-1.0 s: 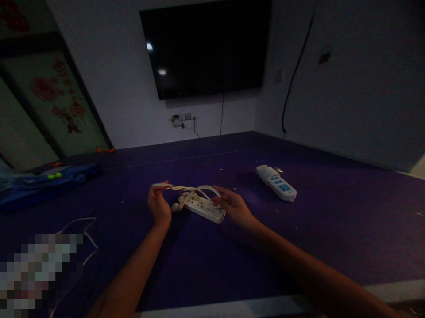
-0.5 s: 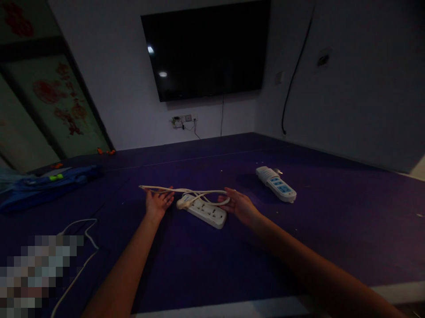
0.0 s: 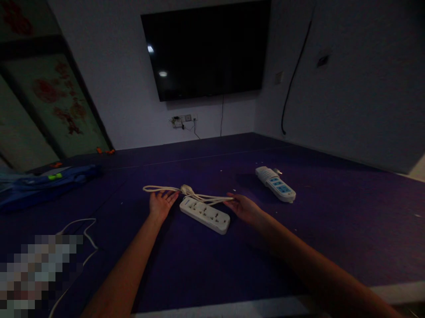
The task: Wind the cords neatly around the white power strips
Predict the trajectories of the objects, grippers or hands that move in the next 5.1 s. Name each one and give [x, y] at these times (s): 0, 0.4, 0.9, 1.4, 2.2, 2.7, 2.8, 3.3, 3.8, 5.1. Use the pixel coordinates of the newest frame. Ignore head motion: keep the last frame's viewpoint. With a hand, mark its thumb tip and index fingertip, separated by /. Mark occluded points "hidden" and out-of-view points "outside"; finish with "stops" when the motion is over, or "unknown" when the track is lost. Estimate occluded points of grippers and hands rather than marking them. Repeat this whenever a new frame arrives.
white power strip with cord: [205, 215] [206, 215] [206, 214] [208, 216] [209, 216] [192, 190] [177, 193] [175, 195] [193, 198] [187, 201]
left hand: [153, 189]/[167, 187] [187, 193]/[183, 186] [187, 198]/[185, 191] [201, 204]/[199, 201] [211, 233]/[207, 206] [194, 197]/[190, 191] [166, 186]/[177, 186] [158, 193]/[173, 185] [181, 189]/[193, 188] [187, 196]/[195, 191]
right hand: [230, 196]/[228, 193] [229, 195]/[225, 195] [225, 192]/[224, 185] [222, 195]/[220, 187] [249, 179]/[252, 170] [244, 181]/[249, 170] [244, 182]/[249, 171] [228, 191]/[224, 182] [212, 214]/[206, 198] [213, 207]/[204, 200]

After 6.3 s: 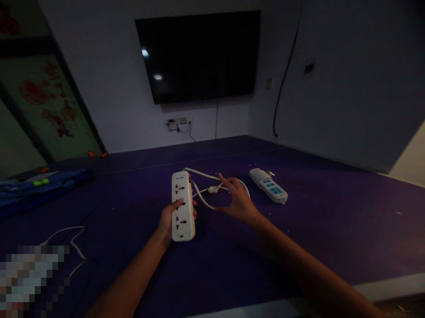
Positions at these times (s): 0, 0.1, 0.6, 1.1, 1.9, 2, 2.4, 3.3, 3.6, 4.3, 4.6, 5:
white power strip with cord: [183, 207] [184, 207] [184, 207] [181, 207] [182, 207] [182, 207] [178, 205] [191, 211] [192, 211] [201, 217] [206, 220] [210, 222]
left hand: [183, 201]/[191, 194] [185, 202]/[194, 197] [186, 200]/[192, 201] [180, 198]/[190, 199] [180, 199]/[190, 194] [182, 199]/[192, 195] [179, 197]/[188, 194] [196, 208]/[202, 204] [199, 213]/[198, 208] [209, 229]/[208, 219] [212, 234]/[213, 219] [214, 239]/[215, 224]
right hand: [216, 207]/[219, 174] [226, 195]/[223, 172] [221, 201]/[207, 185] [204, 222]/[195, 201] [210, 213]/[196, 201] [208, 215]/[196, 202] [229, 192]/[223, 184] [209, 209]/[205, 194] [219, 195]/[213, 190] [229, 186]/[224, 187] [227, 188]/[222, 185] [227, 189]/[221, 185]

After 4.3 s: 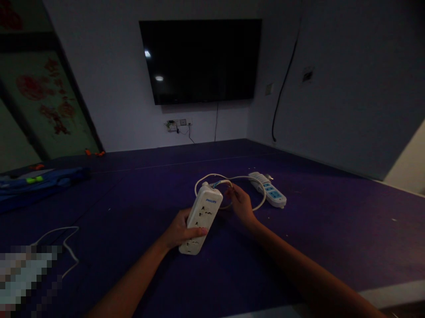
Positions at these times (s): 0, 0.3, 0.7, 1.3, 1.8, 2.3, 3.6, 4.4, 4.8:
white power strip with cord: [201, 220] [205, 223] [209, 225] [184, 203] [179, 193] [189, 197] [189, 202] [183, 201] [187, 206]
left hand: [208, 232]/[208, 222] [212, 237]/[212, 222] [214, 242]/[215, 227] [191, 205]/[186, 199] [174, 200]/[172, 187] [191, 209]/[188, 195] [192, 214]/[186, 189] [188, 210]/[178, 190] [192, 217]/[184, 195]
right hand: [229, 189]/[224, 190] [227, 190]/[222, 188] [226, 192]/[220, 187] [212, 205]/[205, 193] [215, 205]/[207, 194] [231, 192]/[226, 179] [208, 216]/[207, 217] [206, 219]/[208, 219] [220, 193]/[217, 203]

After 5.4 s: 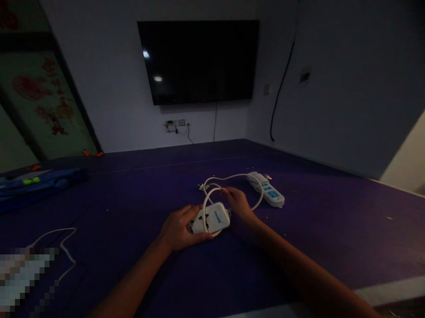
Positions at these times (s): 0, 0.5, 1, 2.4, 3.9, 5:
white power strip with cord: [207, 221] [195, 205] [190, 201] [173, 194] [191, 208] [179, 196]
left hand: [209, 238]/[204, 206] [201, 214]/[186, 189] [194, 205]/[181, 188] [173, 194]/[165, 185] [194, 217]/[186, 192] [184, 202]/[171, 185]
right hand: [222, 189]/[220, 197] [214, 204]/[212, 209] [203, 214]/[207, 219] [205, 223]/[206, 227] [202, 228]/[193, 228] [258, 179]/[253, 185]

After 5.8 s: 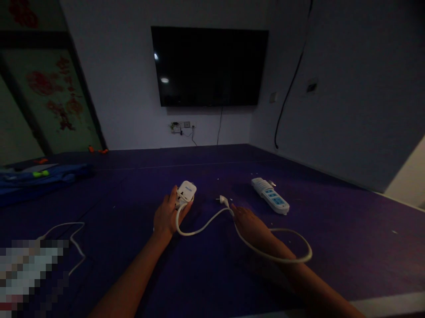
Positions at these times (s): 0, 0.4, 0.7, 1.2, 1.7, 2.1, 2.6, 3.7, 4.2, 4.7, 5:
white power strip with cord: [183, 197] [181, 196] [185, 197] [189, 198] [192, 202] [193, 199] [189, 198] [216, 223] [204, 209] [196, 205] [187, 201]
left hand: [189, 203]/[176, 186] [186, 201]/[173, 186] [191, 204]/[178, 186] [195, 206]/[182, 187] [198, 210]/[186, 188] [198, 207]/[186, 188] [194, 205]/[181, 188] [220, 242]/[211, 206] [210, 215]/[198, 196] [200, 204]/[192, 196] [193, 201]/[182, 194]
right hand: [236, 218]/[229, 207] [280, 304]/[257, 282] [266, 248]/[251, 222] [240, 236]/[219, 226] [212, 191]/[203, 188] [190, 243]/[193, 233] [210, 220]/[207, 222] [222, 197]/[217, 198] [220, 213]/[215, 212] [209, 218]/[205, 218] [209, 220]/[205, 222]

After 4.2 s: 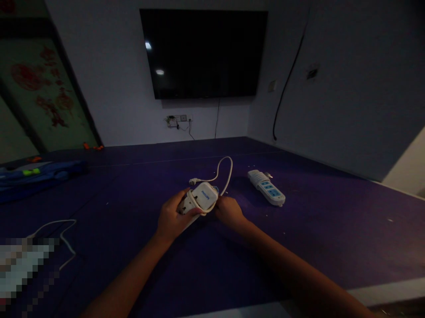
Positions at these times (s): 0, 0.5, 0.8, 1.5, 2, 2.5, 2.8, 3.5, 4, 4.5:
white power strip with cord: [197, 203] [188, 199] [180, 195] [181, 195] [179, 201] [178, 193] [186, 198] [197, 207] [185, 199] [190, 207]
left hand: [201, 209]/[190, 190] [192, 198]/[184, 190] [185, 195]/[175, 189] [180, 192]/[178, 195] [182, 192]/[177, 199] [183, 194]/[172, 197] [192, 201]/[180, 198] [203, 220]/[195, 202] [189, 208]/[179, 195] [196, 219]/[187, 200]
right hand: [214, 207]/[210, 206] [202, 212]/[199, 212] [202, 214]/[199, 216] [201, 217]/[194, 210] [201, 215]/[198, 215] [201, 216]/[202, 218] [201, 216]/[202, 216] [202, 215]/[203, 213] [199, 221]/[200, 214] [211, 199]/[210, 204]

